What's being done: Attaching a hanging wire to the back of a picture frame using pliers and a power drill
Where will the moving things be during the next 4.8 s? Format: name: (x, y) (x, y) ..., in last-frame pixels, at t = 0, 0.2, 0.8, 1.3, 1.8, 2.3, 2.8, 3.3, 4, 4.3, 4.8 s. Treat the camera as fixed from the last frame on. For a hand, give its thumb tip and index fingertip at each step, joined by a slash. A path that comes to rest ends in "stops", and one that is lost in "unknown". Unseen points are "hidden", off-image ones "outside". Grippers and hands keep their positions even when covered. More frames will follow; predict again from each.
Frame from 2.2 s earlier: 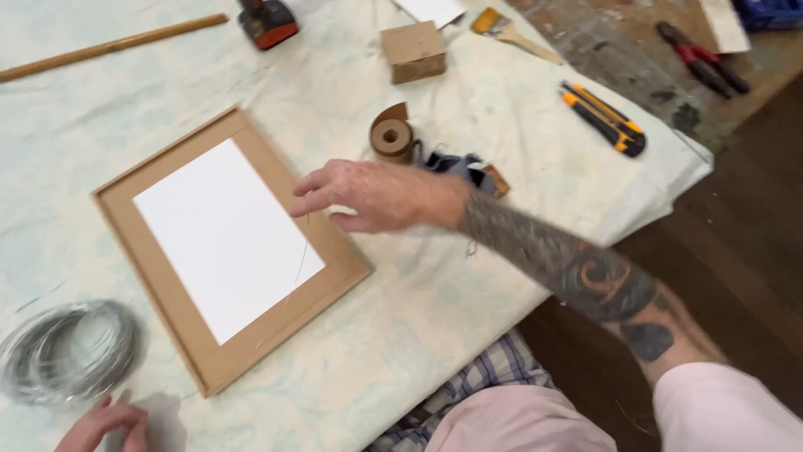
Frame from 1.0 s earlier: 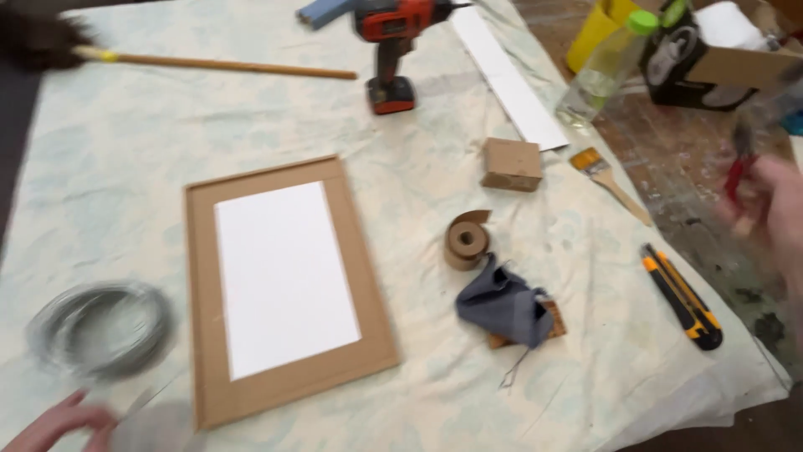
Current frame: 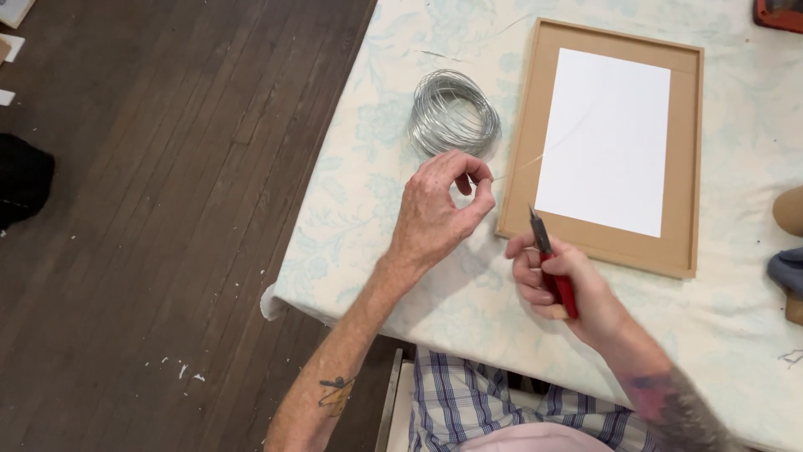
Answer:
red-handled needle-nose pliers: (551, 261) (536, 253) (527, 221) (507, 190) (512, 190) (603, 123) (602, 169) outside outside outside outside
length of thin silver wire: (571, 129) (581, 128) (590, 117) (596, 100) (579, 100) (562, 100) (636, 108) (769, 173) outside outside outside
coil of silver wire: (453, 117) (453, 117) (453, 117) (453, 117) (453, 117) (453, 117) (453, 117) (467, 86) (449, 73) stops
wooden picture frame: (605, 143) (605, 143) (605, 143) (605, 143) (605, 143) (605, 143) (605, 143) (605, 143) (604, 156) (624, 198) (610, 206)
left hand: (488, 183)/(486, 186) (488, 181)/(486, 184) (493, 176)/(493, 176) (491, 173)/(490, 174) (487, 173)/(484, 171) (478, 165)/(478, 159) (470, 150)/(474, 148) (478, 119)/(495, 84) (512, 184)/(513, 150) (529, 233)/(529, 192) outside
right hand: (541, 271)/(510, 255) (539, 289)/(493, 246) (527, 248)/(513, 251) (507, 202)/(518, 211) (503, 189)/(521, 210) (527, 135)/(535, 129) (564, 137)/(559, 144) (718, 178)/(710, 181) (746, 429)/(737, 418) outside/(696, 438) outside

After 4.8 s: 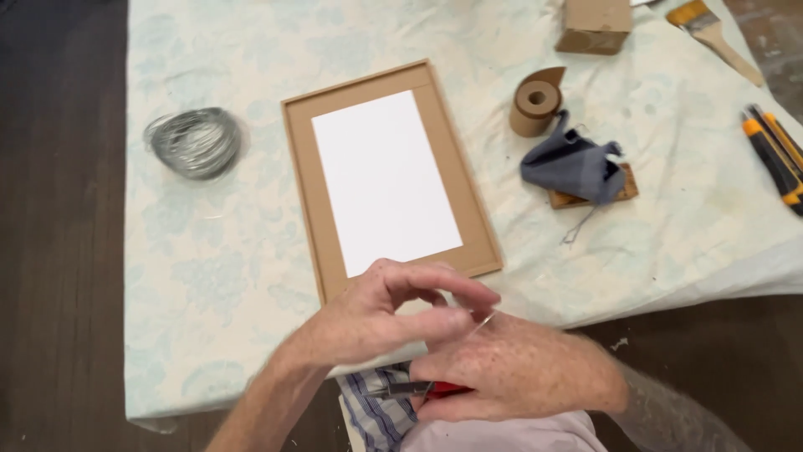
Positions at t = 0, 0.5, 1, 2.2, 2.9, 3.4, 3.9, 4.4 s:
red-handled needle-nose pliers: (429, 389) (492, 394) (534, 344) hidden (631, 245) stops
length of thin silver wire: (487, 318) (584, 327) (703, 339) (427, 280) (428, 289) (408, 278) stops
left hand: (465, 317)/(494, 301) (615, 412)/(608, 427) (547, 315)/(568, 330) (389, 291)/(408, 280) (345, 320)/(359, 292) (306, 294)/(310, 288) (305, 287)/(301, 292) (305, 290)/(303, 293)
right hand: (422, 405)/(437, 387) (488, 406)/(481, 368) (524, 358)/(498, 341) (491, 273)/(476, 267) (500, 253)/(496, 251) (491, 245)/(501, 247) (500, 241)/(504, 248) (504, 241)/(509, 239)

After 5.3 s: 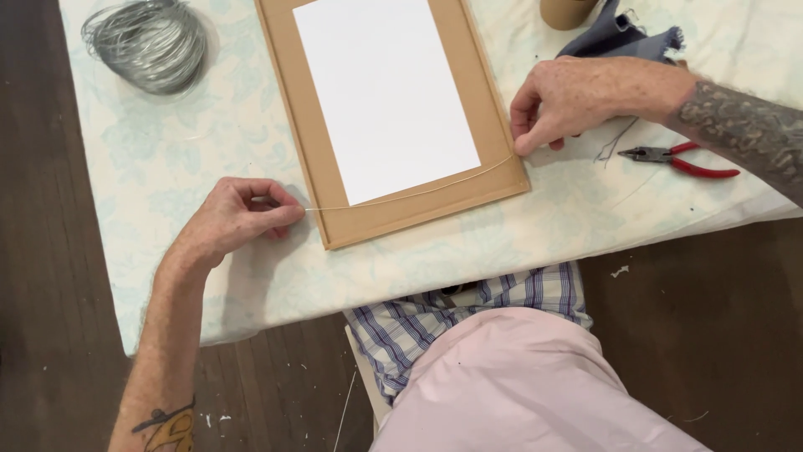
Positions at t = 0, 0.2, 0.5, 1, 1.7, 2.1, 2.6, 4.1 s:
red-handled needle-nose pliers: (674, 157) (674, 157) (674, 157) (674, 157) (674, 157) (670, 150) (628, 201) (584, 210)
length of thin silver wire: (415, 193) (413, 192) (420, 181) outside (507, 43) (531, 52) (630, 235) (577, 177)
left hand: (300, 211)/(296, 219) (301, 210)/(296, 217) (292, 217)/(286, 225) (519, 188)/(372, 44) (512, 176)/(497, 114) (547, 184)/(552, 118) (605, 215)/(619, 136) (586, 226)/(605, 152)
right hand: (522, 151)/(535, 156) (522, 153)/(534, 156) (511, 130)/(534, 127) outside (507, 192)/(523, 147) (675, 172)/(671, 131) (614, 206)/(584, 186) (579, 231)/(550, 204)

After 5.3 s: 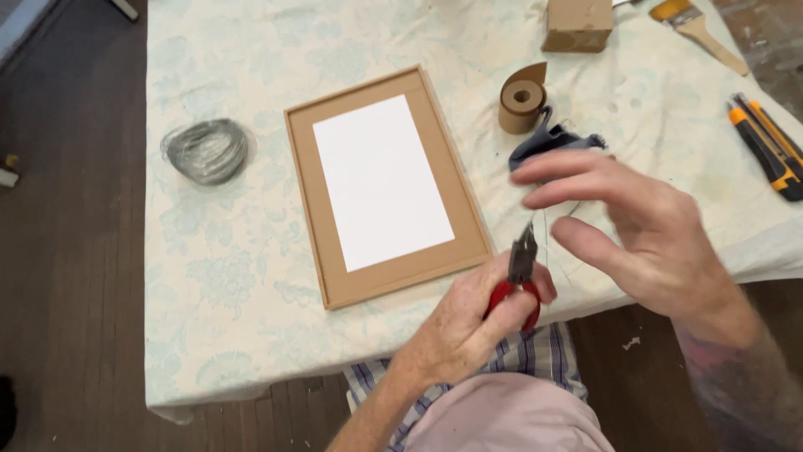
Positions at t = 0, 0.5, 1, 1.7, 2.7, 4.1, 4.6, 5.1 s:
red-handled needle-nose pliers: (518, 276) (500, 287) (486, 286) (481, 279) (464, 276) (474, 275) (477, 276) (484, 278)
length of thin silver wire: (546, 239) (607, 337) (588, 331) (597, 330) (645, 328) (612, 340) (602, 334) (613, 348)
left hand: (528, 295)/(543, 303) (513, 303)/(527, 318) (505, 294)/(523, 305) (499, 287)/(500, 313) (481, 287)/(486, 294) (498, 280)/(504, 293) (496, 282)/(496, 302) (498, 288)/(495, 305)
right hand: (555, 230)/(533, 209) (525, 248)/(514, 243) (521, 254)/(509, 252) (515, 247)/(500, 245) (526, 246)/(528, 224) (515, 242)/(508, 235) (510, 243)/(515, 232) (523, 231)/(524, 224)

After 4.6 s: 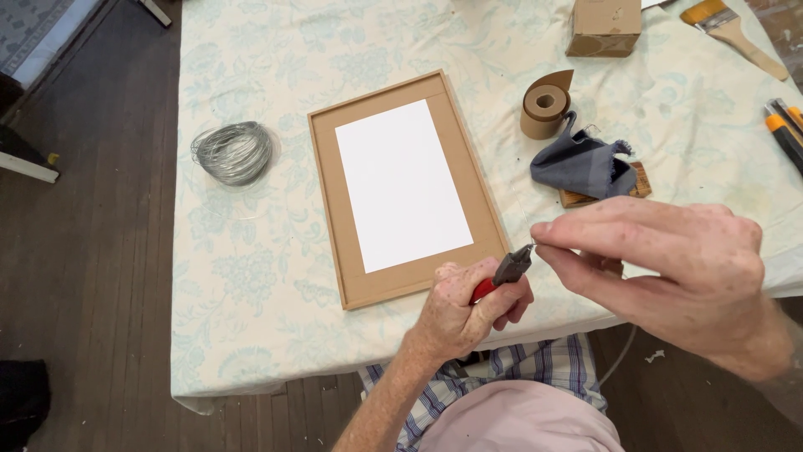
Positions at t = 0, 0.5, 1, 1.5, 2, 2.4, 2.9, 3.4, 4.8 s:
length of thin silver wire: (631, 339) (643, 354) (681, 364) (672, 343) (667, 377) (668, 378) (671, 350) (682, 392) (641, 363)
left hand: (520, 283)/(519, 303) (522, 289)/(517, 306) (522, 290)/(522, 297) (518, 290)/(512, 291) stops
right hand: (536, 243)/(542, 232) (550, 231)/(552, 225) (572, 234)/(553, 240) (554, 257)/(551, 281) (534, 284)/(538, 241) (541, 285)/(541, 249) (545, 263)/(542, 289) (558, 267)/(556, 245) (541, 281)/(549, 249)

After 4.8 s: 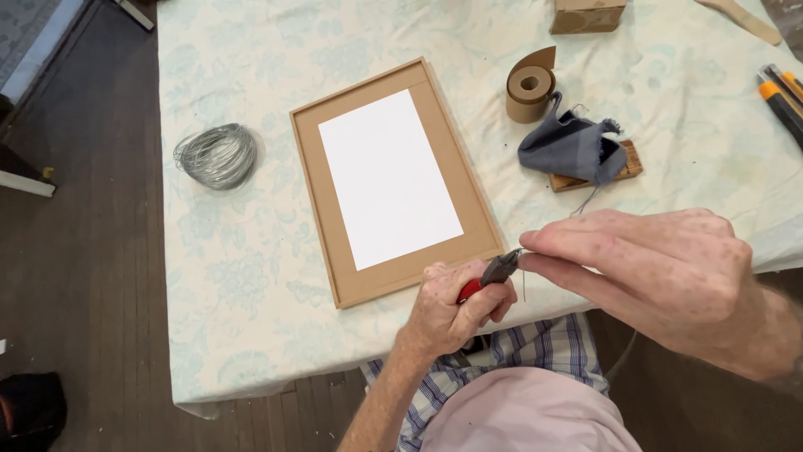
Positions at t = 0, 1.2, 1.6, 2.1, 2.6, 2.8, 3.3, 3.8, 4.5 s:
length of thin silver wire: (630, 345) (686, 381) (701, 381) (657, 343) (663, 359) (659, 342) (686, 366) (659, 337) (655, 337)
right hand: (524, 268)/(530, 235) (540, 256)/(532, 238) (580, 257)/(535, 239) (538, 267)/(531, 282) (533, 263)/(532, 240) (539, 261)/(534, 269) (539, 258)/(541, 232) (543, 259)/(538, 290) (536, 246)/(536, 263)

